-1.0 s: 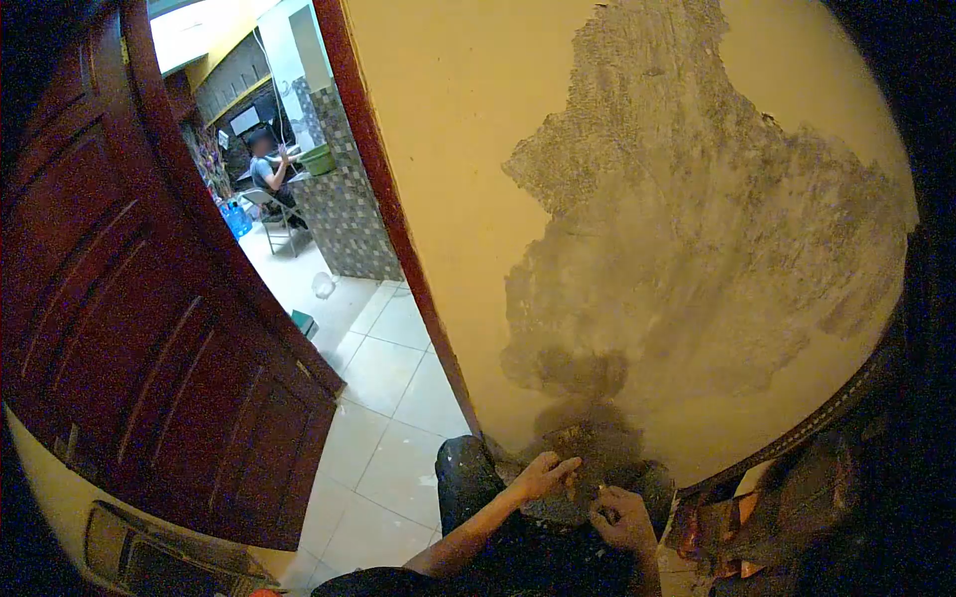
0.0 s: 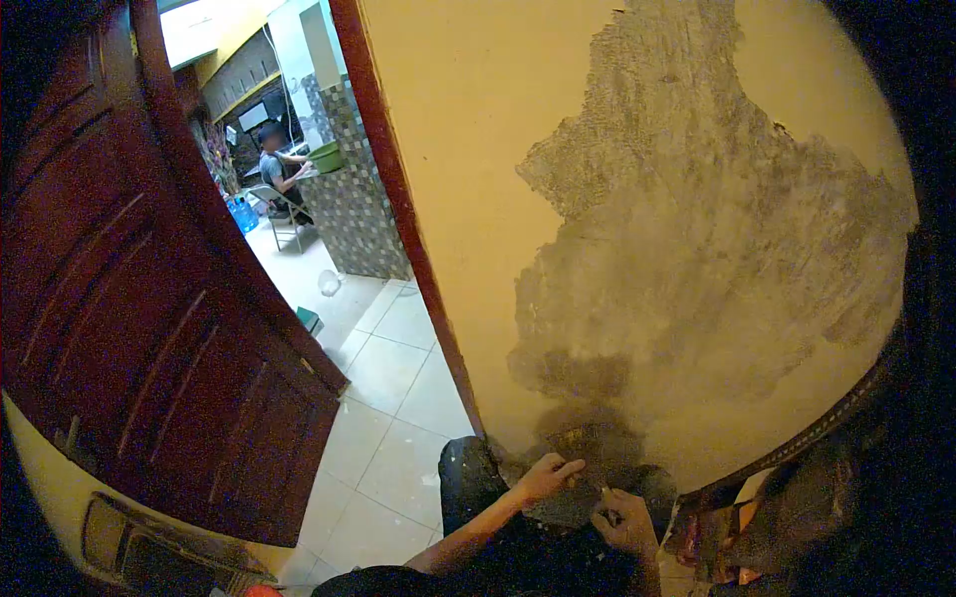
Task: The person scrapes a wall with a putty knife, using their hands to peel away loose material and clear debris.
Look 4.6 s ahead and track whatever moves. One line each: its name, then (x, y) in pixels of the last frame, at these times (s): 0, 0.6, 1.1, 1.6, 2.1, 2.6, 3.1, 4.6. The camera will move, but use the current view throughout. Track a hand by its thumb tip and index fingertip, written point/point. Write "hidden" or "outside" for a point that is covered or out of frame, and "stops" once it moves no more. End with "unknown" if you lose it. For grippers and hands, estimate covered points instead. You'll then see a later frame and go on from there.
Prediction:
putty knife with yellow handle: (593, 475) (593, 476) (603, 471) (709, 406) (760, 328) (793, 241) (783, 269) (820, 236)
left hand: (580, 460)/(568, 483) (585, 463)/(568, 486) (585, 442)/(572, 465) (707, 352)/(680, 376) (763, 258)/(728, 292) (788, 162)/(756, 192) (788, 173)/(765, 200) (813, 155)/(794, 189)
right hand: (591, 518)/(598, 512) (593, 519)/(600, 513) (602, 522)/(608, 516) (676, 466)/(684, 458) (726, 395)/(733, 389) (759, 298)/(768, 298) (748, 309)/(756, 316) (795, 288)/(801, 307)

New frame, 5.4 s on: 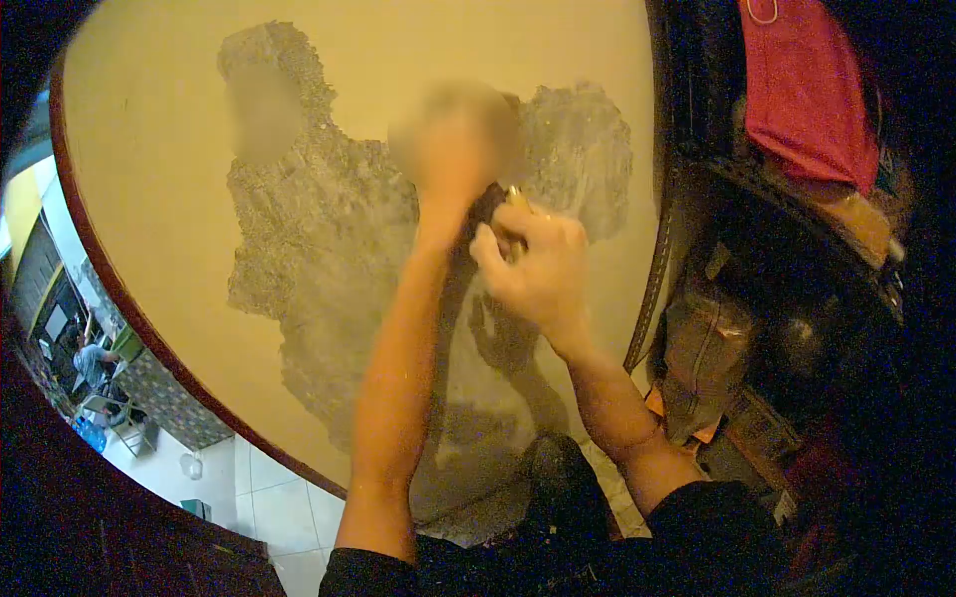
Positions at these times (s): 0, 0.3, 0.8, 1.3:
putty knife with yellow handle: (500, 175) (499, 181) (489, 195) (460, 214)
left hand: (467, 110)/(465, 146) (463, 116)/(461, 156) (459, 118)/(455, 156) (421, 142)/(427, 187)
right hand: (485, 234)/(504, 243) (486, 240)/(506, 247) (473, 248)/(492, 252) (447, 286)/(472, 294)

